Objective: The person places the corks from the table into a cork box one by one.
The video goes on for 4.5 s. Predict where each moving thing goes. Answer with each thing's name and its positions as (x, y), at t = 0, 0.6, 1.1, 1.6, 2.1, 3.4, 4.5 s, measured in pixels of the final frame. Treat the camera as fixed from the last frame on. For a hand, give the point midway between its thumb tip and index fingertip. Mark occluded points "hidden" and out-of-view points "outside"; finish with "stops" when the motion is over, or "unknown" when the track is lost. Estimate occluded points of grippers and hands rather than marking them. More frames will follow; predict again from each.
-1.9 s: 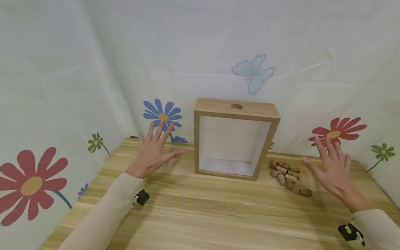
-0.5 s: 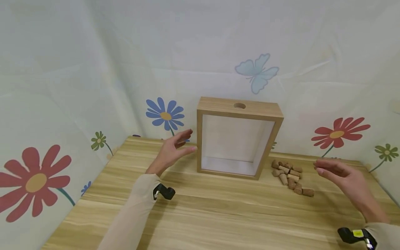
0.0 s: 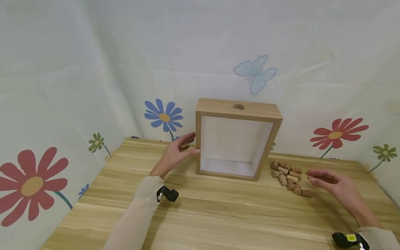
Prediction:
brown wine cork: (307, 193) (307, 193) (306, 193) (306, 192) (306, 190) (310, 147) (284, 102)
right hand: (303, 173) (302, 181) (298, 186) (299, 188) (301, 185) (303, 144) (281, 100)

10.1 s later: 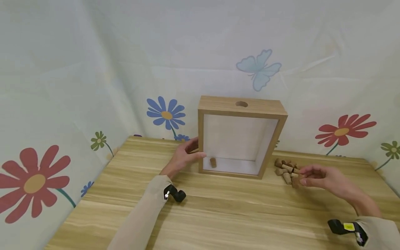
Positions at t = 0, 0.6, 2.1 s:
brown wine cork: (299, 180) (294, 150) (248, 99)
right hand: (293, 174) (290, 148) (244, 98)

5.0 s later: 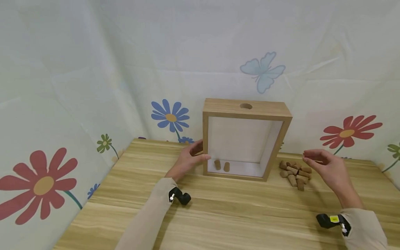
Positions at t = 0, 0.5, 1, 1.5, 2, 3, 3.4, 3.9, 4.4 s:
brown wine cork: (304, 174) (304, 174) (305, 174) (308, 177) (312, 180) (313, 163) (308, 154) (308, 139) (307, 119)
right hand: (298, 155) (301, 166) (299, 170) (301, 173) (304, 175) (306, 160) (304, 152) (302, 138) (303, 118)

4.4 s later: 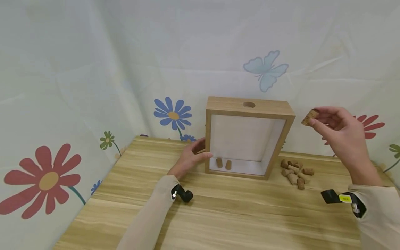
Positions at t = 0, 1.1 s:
brown wine cork: (310, 118) (266, 96)
right hand: (306, 117) (261, 95)

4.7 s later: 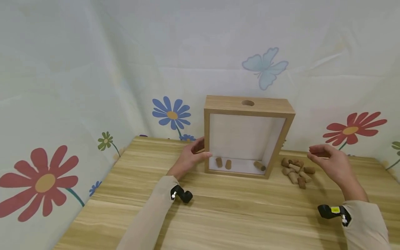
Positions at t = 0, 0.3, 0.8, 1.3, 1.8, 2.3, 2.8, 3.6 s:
brown wine cork: (309, 170) (309, 170) (309, 169) (311, 168) (319, 158) (321, 140) (315, 118) (286, 91)
right hand: (301, 151) (302, 158) (302, 166) (305, 163) (310, 156) (313, 138) (310, 117) (281, 92)

